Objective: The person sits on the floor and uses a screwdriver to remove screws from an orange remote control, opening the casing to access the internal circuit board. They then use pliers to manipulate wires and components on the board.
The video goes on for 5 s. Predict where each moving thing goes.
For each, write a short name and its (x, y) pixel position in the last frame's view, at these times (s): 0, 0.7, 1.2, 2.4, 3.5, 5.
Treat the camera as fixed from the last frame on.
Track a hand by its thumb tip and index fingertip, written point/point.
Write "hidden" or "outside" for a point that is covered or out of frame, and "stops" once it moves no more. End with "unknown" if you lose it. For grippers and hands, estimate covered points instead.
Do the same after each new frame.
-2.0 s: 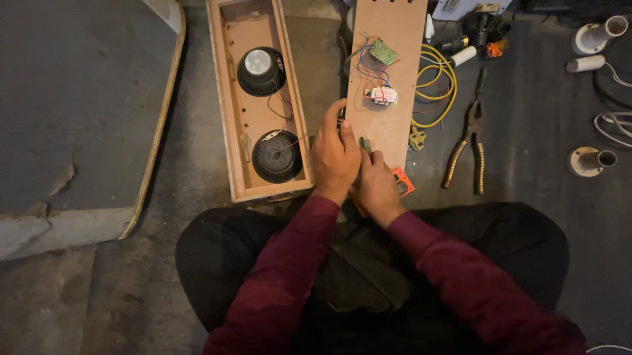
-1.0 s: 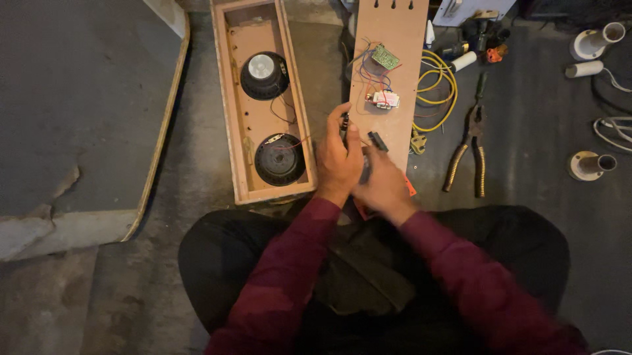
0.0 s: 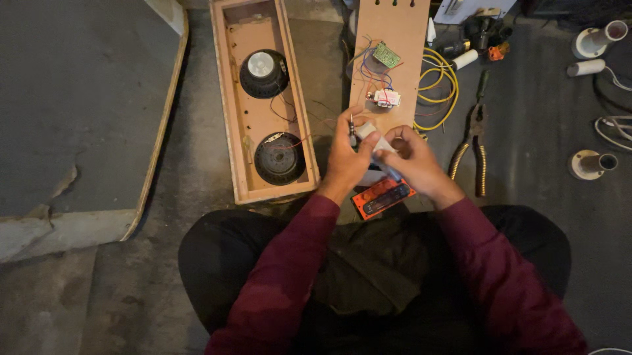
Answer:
orange plastic control panel with circuit board: (383, 197) (383, 197) (401, 189) (366, 123) (363, 114) (376, 140)
green-handled screwdriver: (352, 130) (367, 128) (413, 123) (410, 136) (408, 135) (401, 134)
translucent white screwdriver bit case: (379, 149) (467, 135) (450, 130) stops
left hand: (377, 134)/(361, 108) (369, 133)/(378, 131) (395, 179)/(389, 154) (355, 122)/(363, 117) (357, 125)/(353, 108) (366, 137)/(375, 136)
right hand: (379, 153)/(384, 140) (409, 140)/(426, 123) (422, 128)/(416, 122) (410, 134)/(411, 130) (416, 128)/(417, 135) (417, 133)/(423, 112)

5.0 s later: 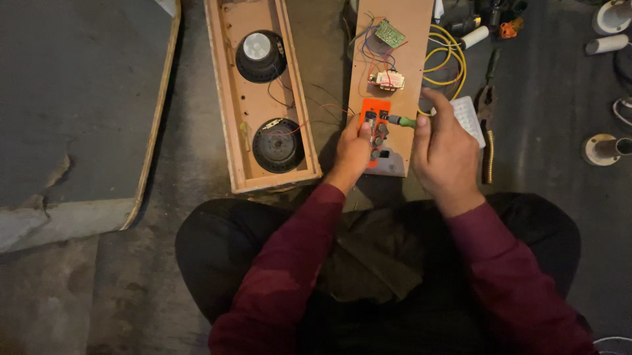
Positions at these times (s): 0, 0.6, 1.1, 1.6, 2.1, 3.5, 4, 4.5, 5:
orange plastic control panel with circuit board: (376, 131) (380, 133) (386, 141) (387, 142) (386, 145) (382, 147) (383, 146) (378, 141) (376, 132)
green-handled screwdriver: (405, 121) (414, 120) (421, 120) (415, 114) (411, 116) (413, 118) (413, 117) (417, 114) (421, 113)
left hand: (367, 123)/(377, 122) (370, 123)/(379, 120) (378, 126)/(383, 126) (393, 140)/(388, 133) (393, 141)/(389, 137) (388, 141)/(383, 132) (389, 140)/(382, 132) (388, 139)/(382, 131) (382, 137)/(367, 127)
right hand: (422, 119)/(428, 96) (410, 122)/(424, 117) (425, 111)/(455, 88) (426, 115)/(440, 99) (419, 120)/(427, 104) (416, 119)/(430, 104) (419, 125)/(433, 104) (425, 116)/(441, 98) (439, 108)/(454, 97)

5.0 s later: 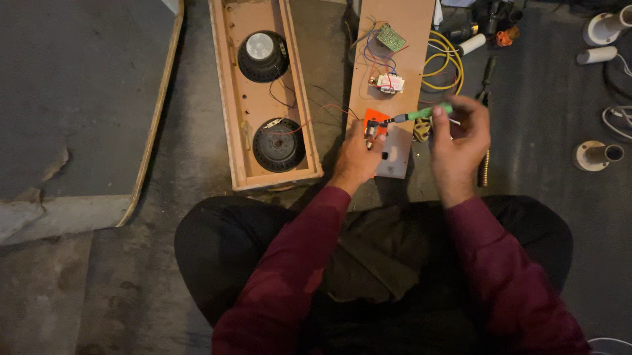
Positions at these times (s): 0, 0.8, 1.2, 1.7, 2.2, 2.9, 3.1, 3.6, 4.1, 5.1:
orange plastic control panel with circuit board: (375, 132) (375, 132) (375, 133) (377, 132) (377, 133) (387, 146) (393, 154) (397, 184) (397, 184) (400, 167)
green-handled screwdriver: (421, 113) (418, 113) (420, 112) (437, 113) (437, 134) (442, 134) (444, 133) (444, 132) (445, 131) (449, 124)
left hand: (381, 137)/(367, 128) (382, 138)/(366, 125) (382, 136)/(363, 119) (383, 138)/(370, 124) (384, 141)/(370, 124) (383, 161)/(371, 127) (388, 161)/(393, 133) (409, 158)/(405, 153) (360, 175)/(355, 168) (386, 172)/(385, 163)
right hand: (438, 109)/(452, 99) (437, 110)/(447, 96) (437, 109)/(448, 94) (461, 108)/(475, 89) (458, 111)/(463, 97) (466, 113)/(470, 102) (469, 113)/(472, 101) (469, 113)/(473, 103) (472, 109)/(476, 97) (465, 104)/(495, 90)

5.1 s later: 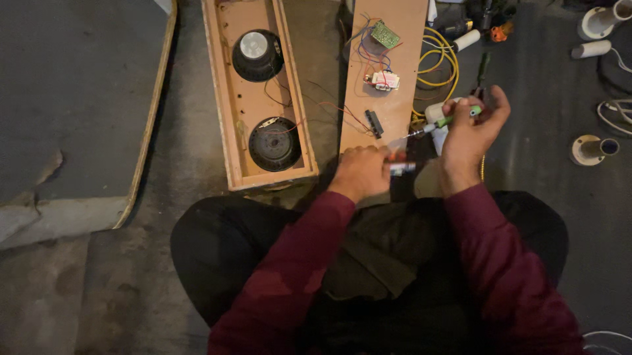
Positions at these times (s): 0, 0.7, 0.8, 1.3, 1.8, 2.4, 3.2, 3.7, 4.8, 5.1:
orange plastic control panel with circuit board: (397, 165) (395, 144) (395, 145) (393, 140) (390, 140) (391, 141) (390, 141) stops
green-handled screwdriver: (446, 120) (450, 118) (450, 117) (426, 111) (410, 115) (410, 116) (407, 116) (403, 115) (394, 129) (397, 128)
left hand: (383, 169)/(382, 160) (380, 165)/(374, 134) (377, 163)/(371, 131) (379, 154)/(376, 128) (380, 152)/(375, 127) (380, 152)/(374, 125) (379, 152)/(374, 129) (380, 150)/(376, 127) (379, 146)/(373, 131) (374, 151)/(371, 124)
right hand: (462, 100)/(492, 86) (465, 99)/(478, 92) (453, 102)/(476, 90) (430, 103)/(438, 92) (409, 111)/(416, 100) (410, 112)/(417, 100) (405, 114)/(420, 93) (403, 115)/(416, 100) (405, 115)/(408, 99) (396, 121)/(417, 104)

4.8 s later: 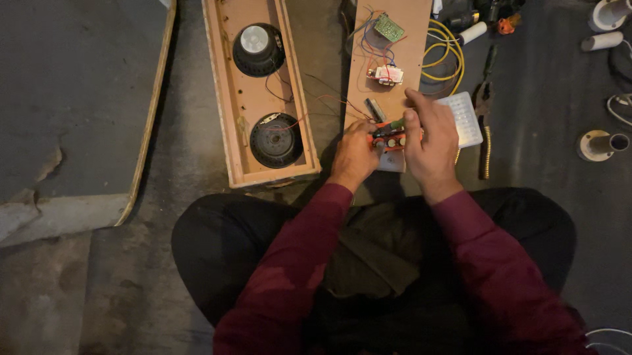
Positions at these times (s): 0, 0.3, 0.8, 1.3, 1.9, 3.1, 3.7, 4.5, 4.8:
green-handled screwdriver: (396, 125) (399, 124) (394, 124) (398, 119) (401, 135) (400, 141) stops
left hand: (380, 142)/(375, 127) (375, 148)/(372, 119) (378, 147)/(370, 113) (378, 147)/(373, 118) (374, 151)/(373, 120) (376, 150)/(380, 118) stops
right hand: (407, 111)/(410, 94) (398, 117)/(419, 99) (401, 117)/(411, 111) (394, 121)/(398, 105) (402, 127)/(413, 126) (404, 143)/(415, 140) (406, 147)/(408, 141) (400, 147)/(412, 150) (406, 148)/(412, 140)

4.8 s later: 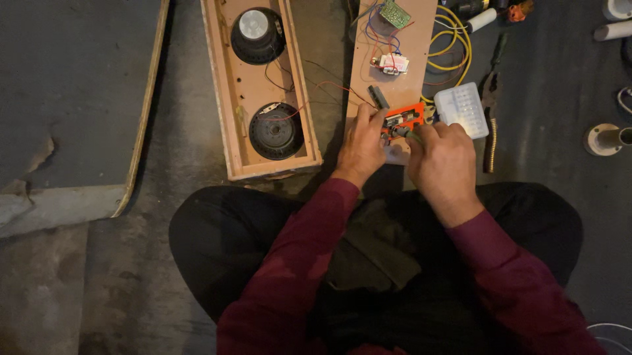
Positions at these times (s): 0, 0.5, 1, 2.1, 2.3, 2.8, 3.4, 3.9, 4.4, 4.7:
green-handled screwdriver: (411, 135) (408, 133) (425, 121) (414, 123) (413, 121) (407, 120) (405, 118) (410, 117) (412, 125) (420, 122)
right hand: (411, 141)/(418, 133) (412, 143)/(410, 131) (423, 118)/(436, 104) (416, 125)/(427, 115) (415, 122)/(439, 107) (412, 121)/(423, 105) (415, 120)/(428, 109) (415, 121)/(431, 108) (428, 127)/(422, 106) (423, 117)/(431, 95)

